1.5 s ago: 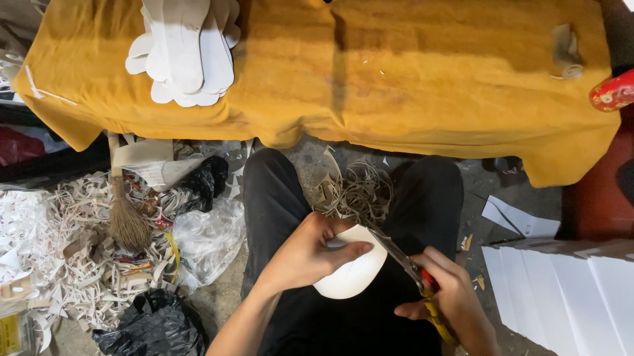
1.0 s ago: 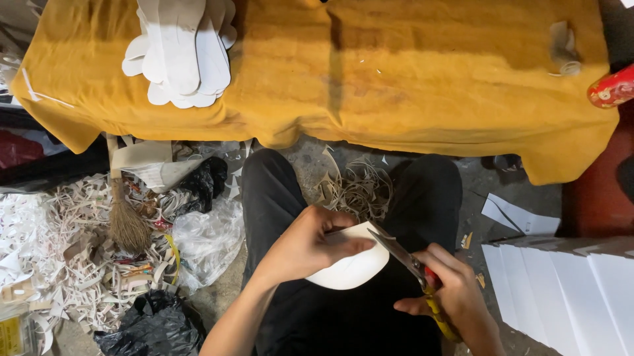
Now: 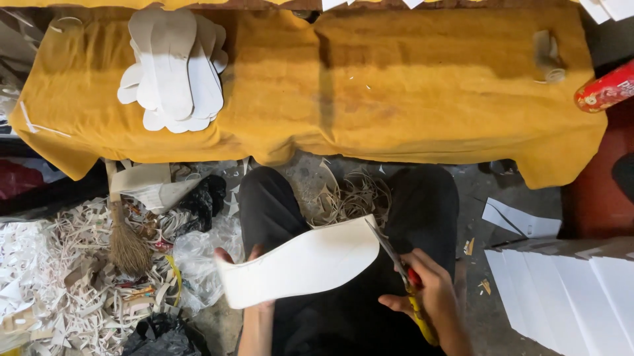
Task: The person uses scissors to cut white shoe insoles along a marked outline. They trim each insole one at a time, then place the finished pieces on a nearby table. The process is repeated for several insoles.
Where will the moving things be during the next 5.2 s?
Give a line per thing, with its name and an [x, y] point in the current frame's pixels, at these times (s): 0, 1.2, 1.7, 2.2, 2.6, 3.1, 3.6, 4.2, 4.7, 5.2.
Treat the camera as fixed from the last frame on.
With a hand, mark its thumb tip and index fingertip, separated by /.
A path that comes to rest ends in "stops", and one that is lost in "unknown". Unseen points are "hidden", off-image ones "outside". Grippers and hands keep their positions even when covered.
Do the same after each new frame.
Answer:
scissors with red and yellow handles: [404, 275] [380, 288] [384, 290] [387, 293] [389, 290] [395, 289] [397, 290] stops
white shoe insole: [302, 265] [286, 248] [285, 239] [288, 225] [282, 217] [296, 210] [306, 202] [317, 211] [310, 206] [327, 209]
left hand: [215, 251]/[250, 257] [338, 249]/[327, 240] [340, 248]/[331, 242] [334, 248]/[329, 238] [350, 249]/[343, 239] [360, 256]/[349, 233] [363, 263]/[353, 233] [338, 234]/[328, 210] [342, 241]/[336, 226] [356, 247]/[350, 232]
right hand: [378, 299]/[395, 267] [357, 311]/[368, 288] [361, 317]/[376, 295] [363, 322]/[381, 298] [370, 322]/[377, 295] [373, 321]/[381, 288] [374, 323]/[382, 287] [371, 314]/[390, 297] [373, 317]/[391, 298] [376, 312]/[389, 290]

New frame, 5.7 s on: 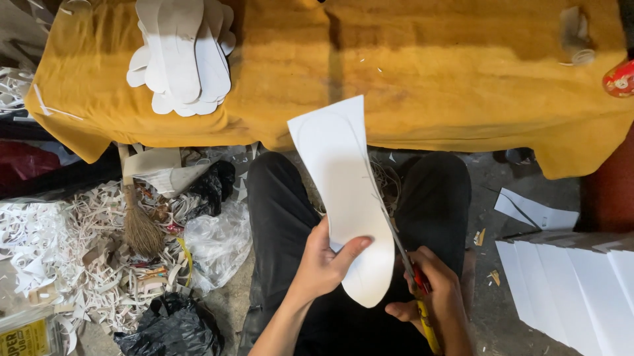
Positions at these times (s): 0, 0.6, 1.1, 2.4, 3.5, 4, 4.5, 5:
scissors with red and yellow handles: [412, 275] [411, 281] [401, 276] [410, 274] [400, 268] stops
white shoe insole: [347, 198] [353, 204] [355, 222] [374, 244] [368, 257] [372, 256] [373, 264] [367, 262]
left hand: [367, 240]/[366, 216] [347, 222]/[356, 202] [356, 232]/[362, 224] [378, 210]/[363, 233] [378, 216]/[374, 212] [373, 210]/[353, 240] [378, 217]/[355, 246] [371, 205]/[358, 230]
right hand: [381, 306]/[399, 269] [391, 308]/[400, 285] [397, 316]/[404, 298] [417, 301]/[398, 277] [407, 301]/[390, 267] [401, 273]/[394, 259] [392, 291]/[394, 261] [404, 282]/[395, 283]

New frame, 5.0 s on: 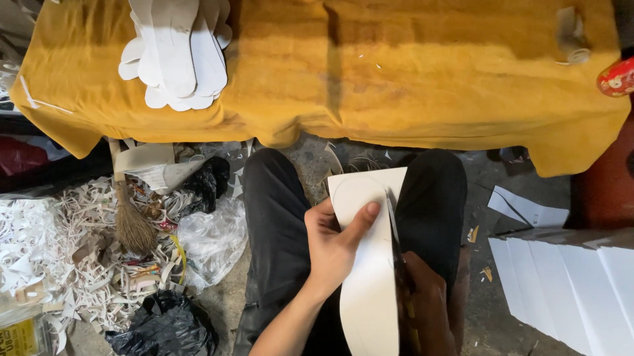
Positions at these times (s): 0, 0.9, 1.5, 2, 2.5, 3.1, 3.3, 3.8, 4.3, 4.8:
scissors with red and yellow handles: [401, 267] [404, 269] [413, 273] [417, 273] [421, 272] [410, 255] [399, 251] [401, 262] [409, 263] [416, 261]
white shoe insole: [369, 261] [356, 264] [349, 262] [331, 279] [323, 283] [296, 249] [332, 219] [307, 236] [306, 230] [303, 211]
left hand: [374, 204]/[360, 229] [380, 222]/[361, 245] [385, 232]/[345, 249] [384, 244]/[332, 244] [388, 252]/[382, 261] [301, 255]/[340, 250] [353, 259]/[353, 212] [382, 223]/[377, 250] [384, 232]/[376, 252] [379, 228]/[380, 240]
right hand: [405, 281]/[396, 283] [381, 302]/[392, 275] [392, 308]/[402, 274] [395, 319]/[403, 268] [393, 314]/[409, 260] [379, 287]/[402, 266] [381, 284]/[386, 263] [372, 290]/[392, 268] [384, 300]/[397, 267] [388, 298]/[407, 263]

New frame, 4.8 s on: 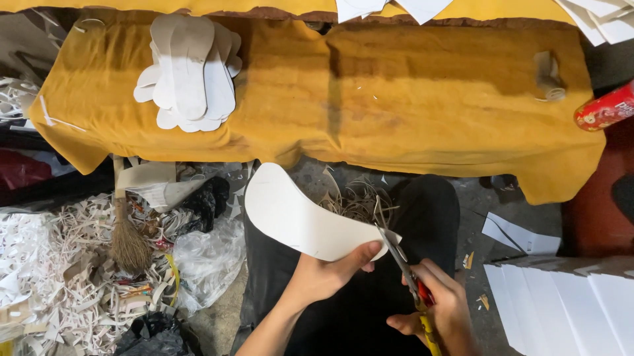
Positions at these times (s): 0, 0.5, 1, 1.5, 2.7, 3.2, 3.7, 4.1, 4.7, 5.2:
scissors with red and yellow handles: [412, 280] [416, 283] [421, 285] [422, 285] [376, 249] [366, 234] [358, 221] [364, 231] [392, 242] [378, 267]
white shoe insole: [309, 224] [310, 218] [320, 209] [320, 205] [193, 91] [174, 66] stops
white shoe insole: hidden hidden hidden hidden outside outside outside outside [330, 193] [337, 277]
left hand: [377, 244]/[378, 256] [382, 250]/[370, 274] [375, 240]/[378, 244] [374, 238]/[375, 244] [192, 81]/[177, 69] [267, 78]/[267, 68] outside outside [323, 200]/[325, 185] [345, 262]/[347, 239]
right hand: [386, 315]/[403, 282] [391, 321]/[405, 282] [391, 317]/[414, 282] [391, 319]/[414, 280] [367, 249]/[360, 258] unknown

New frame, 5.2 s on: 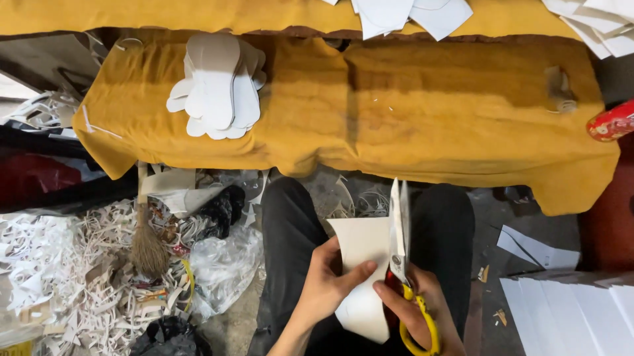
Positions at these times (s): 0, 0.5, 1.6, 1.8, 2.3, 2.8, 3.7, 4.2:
scissors with red and yellow handles: [400, 269] [418, 293] [412, 295] [410, 294] [411, 299] [418, 302] [425, 297] [429, 295]
white shoe insole: [364, 275] [362, 271] [365, 274] [365, 279] [363, 286] [356, 288] stops
left hand: [373, 259]/[373, 240] [378, 255]/[387, 258] [374, 243]/[348, 278] [376, 245]/[349, 276] [379, 250]/[352, 278] [386, 255]/[361, 278] [390, 266]/[358, 268] [396, 268]/[391, 274]
right hand: [377, 285]/[379, 273] [414, 277]/[398, 277] [389, 313]/[394, 295] [391, 325]/[391, 291] [389, 328]/[394, 298] [395, 332]/[403, 297] [402, 339]/[411, 291] [403, 334]/[418, 288]

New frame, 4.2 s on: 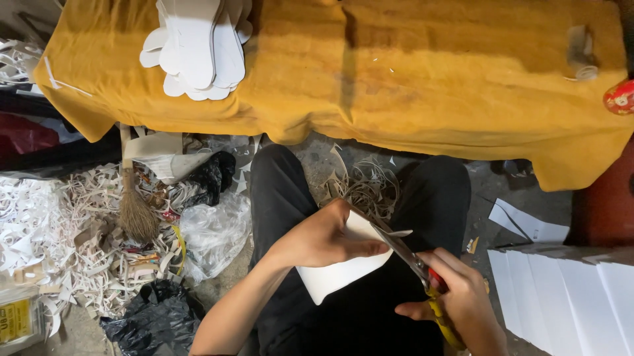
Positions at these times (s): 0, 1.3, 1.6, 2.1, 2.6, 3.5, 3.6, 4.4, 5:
scissors with red and yellow handles: [422, 273] [392, 263] [397, 265] [401, 268] [401, 272] [409, 273] stops
white shoe insole: [342, 267] [326, 222] [315, 230] [317, 234] [317, 214] [325, 196] [327, 197] [327, 180] [349, 187]
left hand: [389, 249]/[385, 255] [361, 224]/[356, 212] [377, 223]/[376, 245] [382, 228]/[385, 253] [377, 227]/[370, 231] [382, 230]/[377, 227] [360, 211]/[351, 227] [369, 209]/[368, 216] [369, 211]/[358, 231]
right hand: [393, 310]/[410, 265] [367, 291]/[378, 259] [369, 291]/[379, 252] [376, 299]/[382, 259] [372, 302]/[385, 268] [385, 304]/[396, 272] [384, 304]/[397, 276] stops

